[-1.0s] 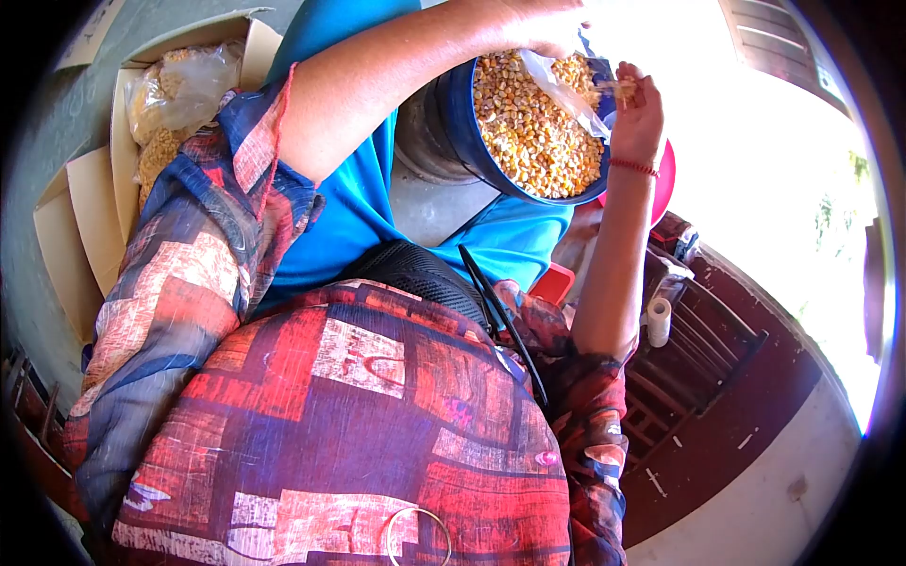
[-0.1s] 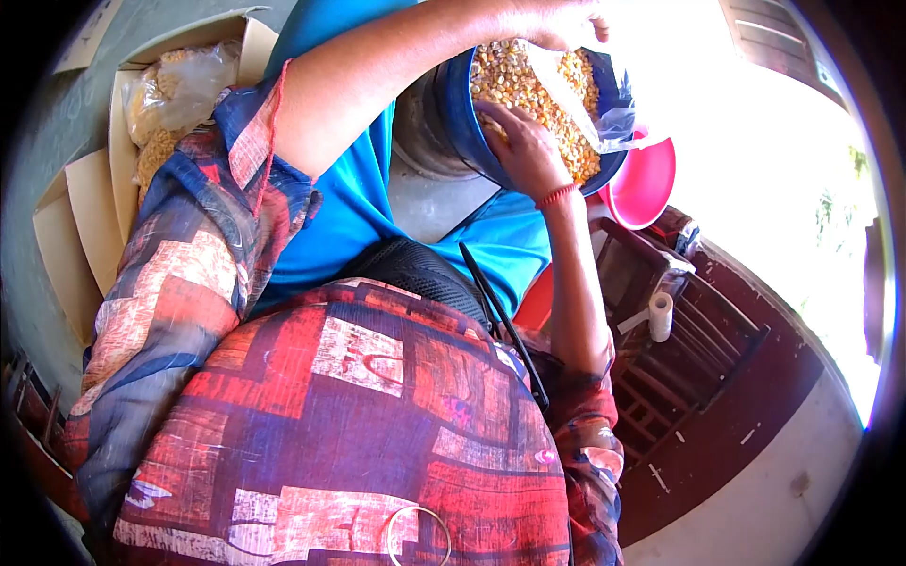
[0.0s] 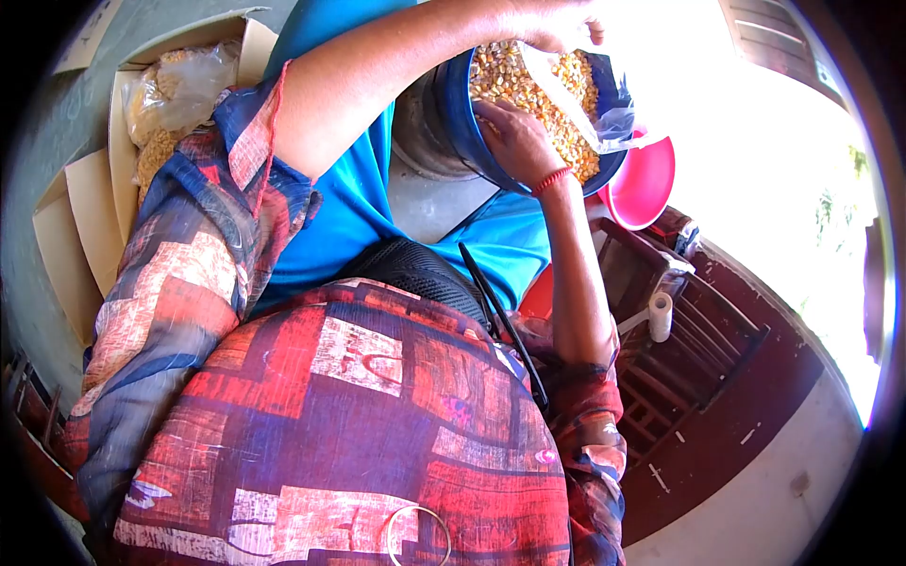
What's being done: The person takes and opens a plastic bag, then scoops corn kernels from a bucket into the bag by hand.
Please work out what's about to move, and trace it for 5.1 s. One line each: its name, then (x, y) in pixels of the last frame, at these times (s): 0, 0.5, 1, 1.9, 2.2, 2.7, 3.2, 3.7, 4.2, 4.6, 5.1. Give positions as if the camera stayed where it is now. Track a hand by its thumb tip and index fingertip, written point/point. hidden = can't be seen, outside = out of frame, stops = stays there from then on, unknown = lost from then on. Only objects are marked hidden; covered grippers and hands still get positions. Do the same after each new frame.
handful of corn kernels: hidden (538, 128) (636, 116) hidden hidden hidden hidden hidden hidden hidden hidden
handful of corn kernels: hidden hidden hidden hidden hidden (543, 132) (628, 125) hidden hidden hidden hidden
left hand: (566, 35)/(595, 37) (585, 38)/(628, 40) (590, 36)/(626, 44) (583, 36)/(621, 44) (582, 38)/(620, 45) (580, 36)/(618, 42) (573, 36)/(617, 40) (572, 34)/(622, 39) (584, 33)/(604, 30) (561, 36)/(592, 35) (565, 38)/(594, 39)
right hand: (478, 122)/(468, 109) (544, 104)/(527, 109) (652, 94)/(639, 95) (478, 121)/(469, 107) (482, 137)/(480, 137) (543, 106)/(527, 110) (641, 96)/(625, 98) (648, 91)/(633, 77) (476, 105)/(466, 86) (483, 137)/(485, 138) (565, 103)/(550, 109)

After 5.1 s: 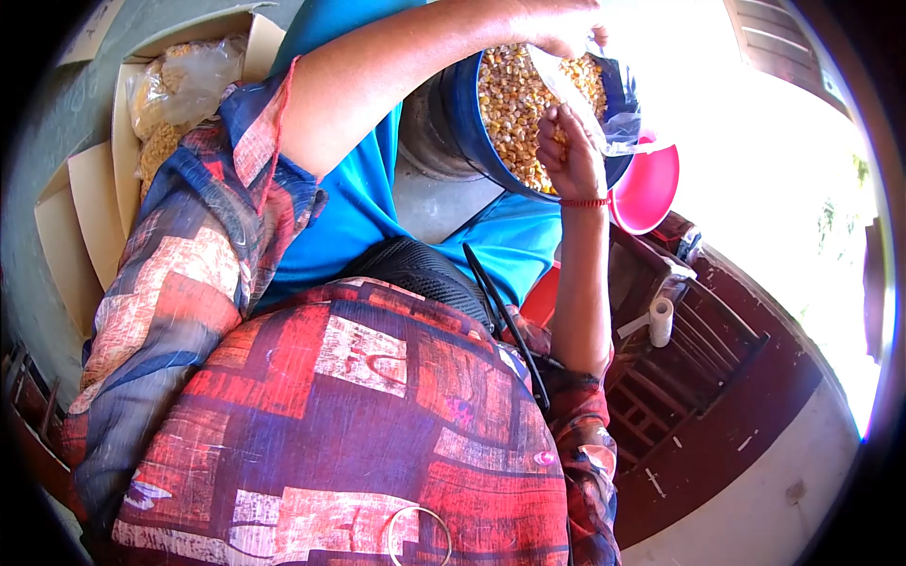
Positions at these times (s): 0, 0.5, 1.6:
handful of corn kernels: (559, 134) (636, 97) hidden
right hand: (572, 107)/(557, 113) (668, 85)/(654, 77) (500, 138)/(494, 142)

